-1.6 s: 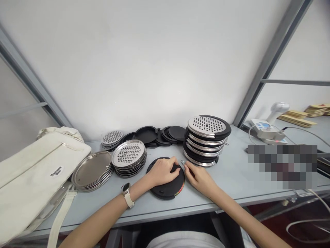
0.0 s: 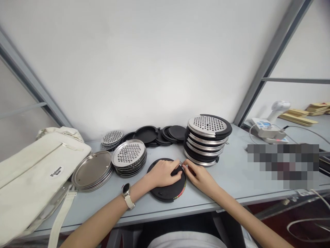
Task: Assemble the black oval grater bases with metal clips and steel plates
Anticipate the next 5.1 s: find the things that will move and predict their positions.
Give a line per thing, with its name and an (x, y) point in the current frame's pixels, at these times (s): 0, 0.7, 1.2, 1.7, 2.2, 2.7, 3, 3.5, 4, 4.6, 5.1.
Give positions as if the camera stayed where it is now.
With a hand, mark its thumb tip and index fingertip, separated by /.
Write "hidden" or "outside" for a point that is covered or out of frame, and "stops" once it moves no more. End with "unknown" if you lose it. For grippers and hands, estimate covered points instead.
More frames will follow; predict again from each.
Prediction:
right hand: (185, 167)/(185, 171) (185, 167)/(185, 170) (185, 168)/(180, 166) (184, 168)/(178, 165) (184, 169)/(181, 168) stops

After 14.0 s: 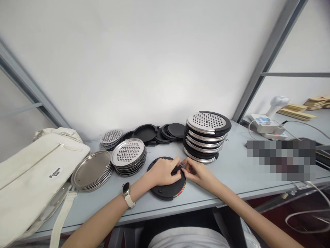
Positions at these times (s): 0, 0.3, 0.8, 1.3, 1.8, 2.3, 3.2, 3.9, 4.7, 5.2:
right hand: (183, 170)/(182, 168) (183, 170)/(183, 168) (186, 165)/(183, 164) (188, 161)/(187, 163) (185, 163)/(186, 162) (185, 165)/(181, 165) (184, 169)/(180, 166) stops

